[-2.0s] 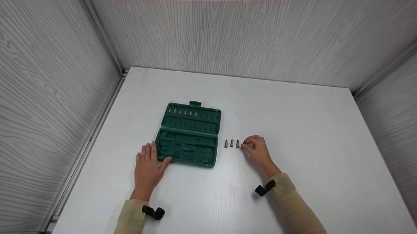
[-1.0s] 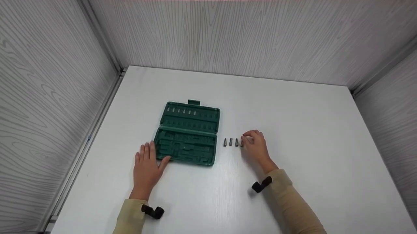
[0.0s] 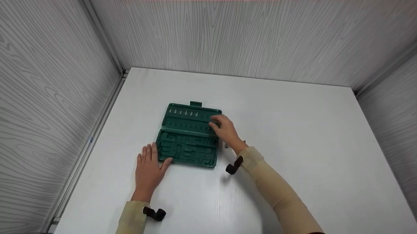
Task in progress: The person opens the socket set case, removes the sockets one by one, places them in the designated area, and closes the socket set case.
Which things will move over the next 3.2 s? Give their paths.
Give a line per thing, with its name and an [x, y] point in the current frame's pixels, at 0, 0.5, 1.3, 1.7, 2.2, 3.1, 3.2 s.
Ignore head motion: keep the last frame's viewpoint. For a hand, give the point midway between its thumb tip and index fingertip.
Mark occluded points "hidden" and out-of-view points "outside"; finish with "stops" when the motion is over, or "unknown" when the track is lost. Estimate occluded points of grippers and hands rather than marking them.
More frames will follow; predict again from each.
right hand: [207, 118] [196, 112] [194, 110] stops

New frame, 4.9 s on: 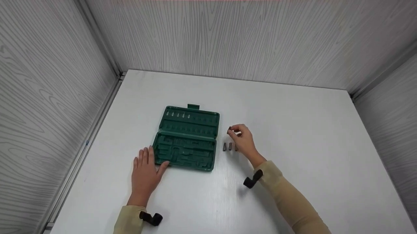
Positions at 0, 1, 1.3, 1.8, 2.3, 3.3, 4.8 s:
small metal bit socket: [229, 129] [247, 146] [247, 148] [244, 148] stops
right hand: [226, 127] [245, 145] [245, 144] [239, 135] [218, 127] [188, 112] [186, 112]

